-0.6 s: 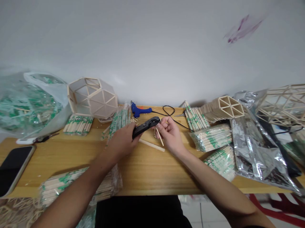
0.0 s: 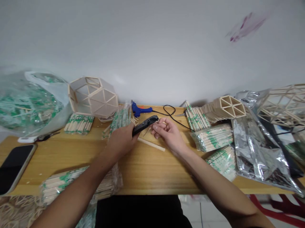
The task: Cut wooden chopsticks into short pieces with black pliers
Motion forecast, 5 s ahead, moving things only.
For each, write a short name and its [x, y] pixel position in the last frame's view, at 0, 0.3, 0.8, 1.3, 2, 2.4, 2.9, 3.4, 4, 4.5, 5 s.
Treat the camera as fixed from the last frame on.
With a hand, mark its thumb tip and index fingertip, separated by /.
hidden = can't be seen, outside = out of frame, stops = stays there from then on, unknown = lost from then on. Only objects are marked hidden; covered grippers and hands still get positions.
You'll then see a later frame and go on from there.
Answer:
black pliers: [145, 124] [140, 120] [139, 119] [137, 121] [130, 112] [130, 112] [141, 123] [143, 125] stops
thin wooden chopstick: [148, 130] [140, 141] [140, 141] [127, 149] hidden hidden [153, 122] [155, 126] [155, 128] stops
left hand: [137, 131]/[134, 133] [138, 127]/[133, 131] [135, 125]/[132, 129] [133, 128]/[128, 130] [127, 119]/[126, 123] [128, 119]/[126, 124] [133, 129]/[133, 124] [132, 131]/[131, 126] [133, 131]/[132, 126] [133, 131]/[132, 128] [133, 132]/[131, 132]
right hand: [153, 126]/[160, 125] [150, 131]/[153, 128] [138, 147]/[131, 142] [133, 152]/[129, 149] [126, 155]/[128, 154] [133, 147]/[130, 149] [153, 120]/[152, 122] [152, 122]/[153, 125] [151, 123]/[152, 128] stops

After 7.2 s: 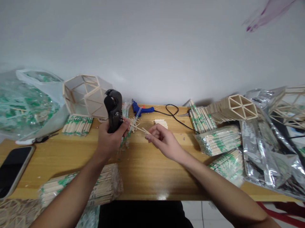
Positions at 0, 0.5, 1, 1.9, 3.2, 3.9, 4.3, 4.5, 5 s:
black pliers: [114, 112] [127, 114] [132, 118] [133, 120] [141, 127] [142, 128] [141, 125] [126, 116] [138, 126]
flat wooden measuring stick: [148, 133] [148, 134] [148, 135] [148, 136] hidden hidden hidden hidden [147, 142]
thin wooden chopstick: [138, 127] [142, 129] [143, 131] [144, 132] [149, 119] [148, 120] [147, 119] [138, 112] [147, 123]
left hand: [130, 120]/[128, 124] [135, 123]/[132, 128] [136, 126]/[132, 132] [138, 129]/[133, 133] [142, 133]/[145, 119] [144, 135]/[144, 123] [138, 129]/[139, 123] [130, 122]/[127, 123] [137, 129]/[128, 136]
right hand: [145, 136]/[149, 136] [145, 136]/[149, 137] [145, 137]/[152, 138] [145, 138]/[155, 139] [153, 126]/[152, 130] [154, 126]/[154, 135] [153, 126]/[152, 131] [151, 129]/[150, 131] [148, 135]/[145, 137]

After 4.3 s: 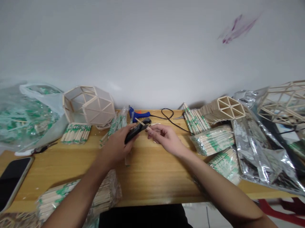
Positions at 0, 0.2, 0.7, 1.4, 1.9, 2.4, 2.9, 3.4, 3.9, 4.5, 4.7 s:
black pliers: [137, 130] [123, 122] [135, 131] [143, 143] [137, 129] [137, 128] [133, 124] [136, 129] [142, 133] stops
flat wooden measuring stick: hidden hidden [144, 146] [150, 152] stops
thin wooden chopstick: [142, 124] [133, 117] [143, 127] [154, 141] [157, 127] [143, 145] [153, 133] [151, 136] stops
left hand: [135, 134]/[136, 128] [127, 127]/[124, 129] [133, 134]/[126, 141] [145, 144]/[135, 149] [137, 133]/[128, 141] [141, 138]/[138, 140] [130, 131]/[127, 135] [133, 134]/[129, 136] [135, 139]/[132, 137] stops
right hand: [148, 130]/[148, 135] [147, 133]/[146, 135] [145, 139]/[142, 141] [148, 135]/[150, 137] [153, 125]/[154, 126] [140, 145]/[142, 147] [148, 135]/[150, 132] [148, 134]/[148, 132] [149, 133]/[149, 135] stops

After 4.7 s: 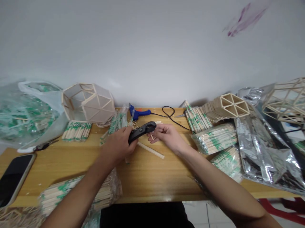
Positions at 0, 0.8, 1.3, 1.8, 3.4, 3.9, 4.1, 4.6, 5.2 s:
black pliers: [142, 130] [142, 130] [142, 131] [126, 119] [165, 122] stops
thin wooden chopstick: [152, 136] [152, 136] [152, 136] [161, 123] hidden hidden hidden hidden hidden
left hand: [134, 138]/[132, 136] [134, 138]/[131, 137] [135, 138]/[131, 136] [128, 126]/[123, 134] [73, 141]/[70, 136] unknown
right hand: [149, 132]/[150, 134] [149, 132]/[150, 134] [149, 133]/[150, 134] [161, 123]/[157, 124] [171, 112]/[160, 116] [168, 113]/[159, 120] stops

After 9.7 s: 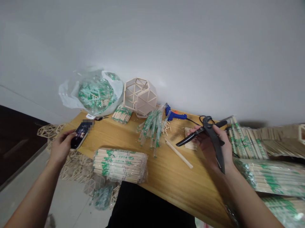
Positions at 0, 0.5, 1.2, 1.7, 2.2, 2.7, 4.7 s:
left hand: [76, 134]/[76, 132] [73, 139]/[73, 133] [67, 144]/[69, 136] [70, 143]/[68, 136] [68, 143]/[69, 136] [75, 139]/[71, 134] [86, 134]/[81, 133]
right hand: [212, 124]/[203, 126] [212, 124]/[202, 127] [212, 124]/[203, 127] [213, 124]/[200, 127] [213, 124]/[202, 125] [212, 123]/[202, 125] [212, 124]/[200, 121]

